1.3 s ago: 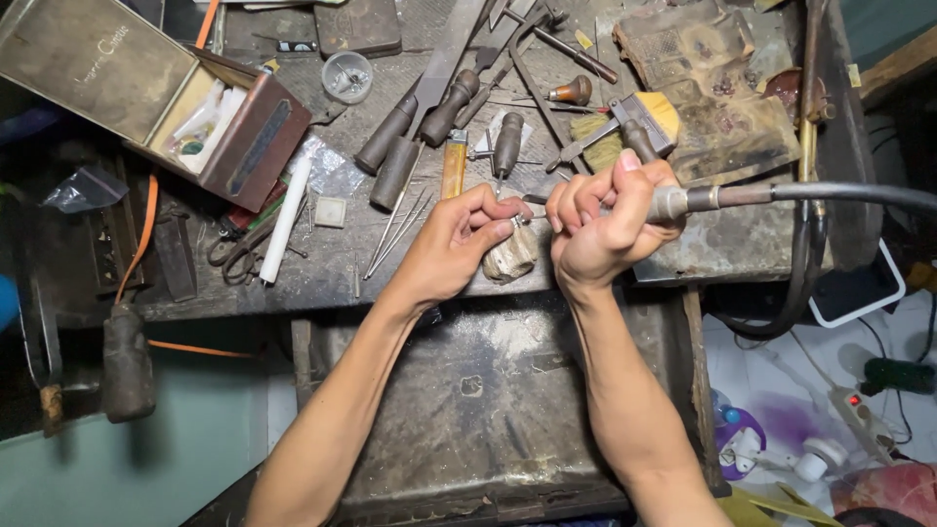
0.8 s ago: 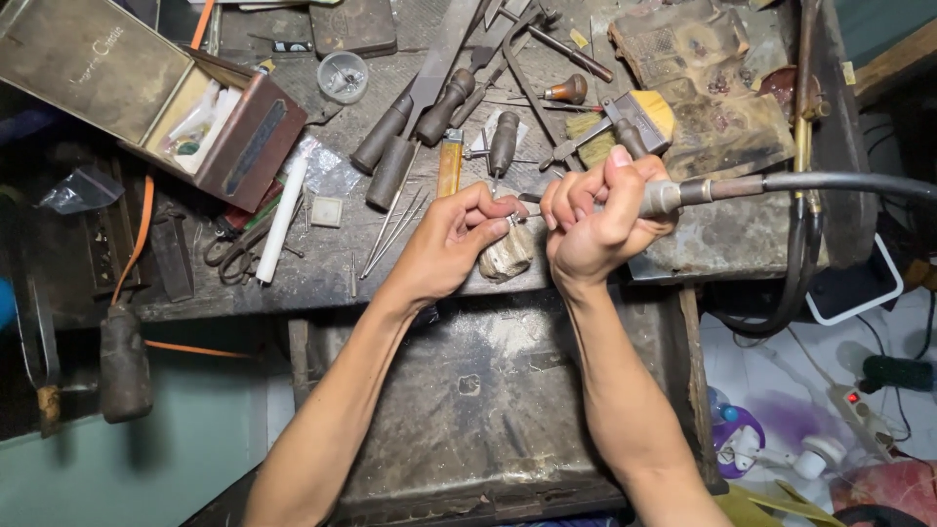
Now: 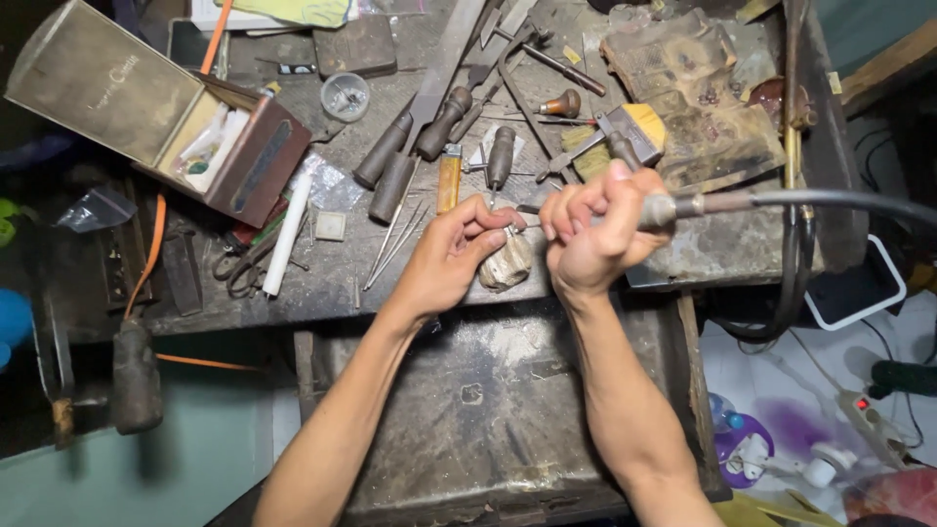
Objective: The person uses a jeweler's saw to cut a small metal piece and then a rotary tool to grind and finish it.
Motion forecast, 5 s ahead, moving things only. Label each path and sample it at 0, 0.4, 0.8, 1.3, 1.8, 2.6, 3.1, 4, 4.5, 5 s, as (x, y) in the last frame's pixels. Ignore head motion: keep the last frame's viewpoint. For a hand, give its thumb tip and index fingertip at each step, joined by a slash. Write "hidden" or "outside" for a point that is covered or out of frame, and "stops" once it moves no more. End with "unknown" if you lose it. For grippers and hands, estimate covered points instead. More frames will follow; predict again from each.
grey flex-shaft rotary tool handpiece: (657, 209) (707, 229) (657, 224) (647, 221) (640, 217) stops
right hand: (618, 162)/(607, 208) (674, 174)/(655, 220) (622, 171)/(612, 216) (611, 170)/(602, 213) (594, 171)/(595, 215) (594, 167)/(595, 210) (594, 167)/(594, 211) (600, 170)/(600, 211) (591, 171)/(593, 214) (589, 165)/(592, 211)

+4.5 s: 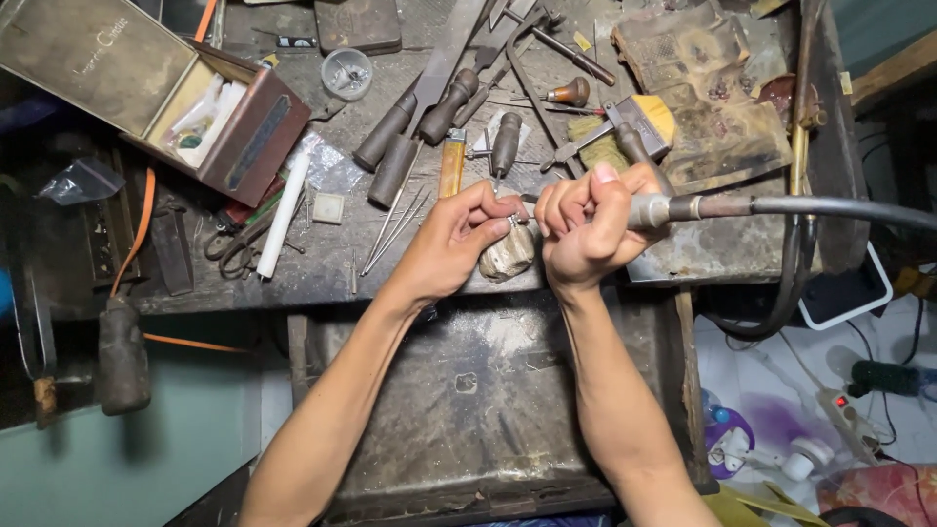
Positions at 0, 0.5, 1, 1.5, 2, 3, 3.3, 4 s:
grey flex-shaft rotary tool handpiece: (647, 209) (648, 207) (652, 161) (652, 242) (612, 227) (665, 176) (660, 231) (600, 208)
right hand: (602, 162)/(602, 206) (601, 155)/(601, 203) (601, 126)/(603, 171) (612, 188)/(606, 226) (564, 180)/(566, 221) (618, 144)/(621, 182) (626, 179)/(608, 234) (554, 170)/(562, 211)

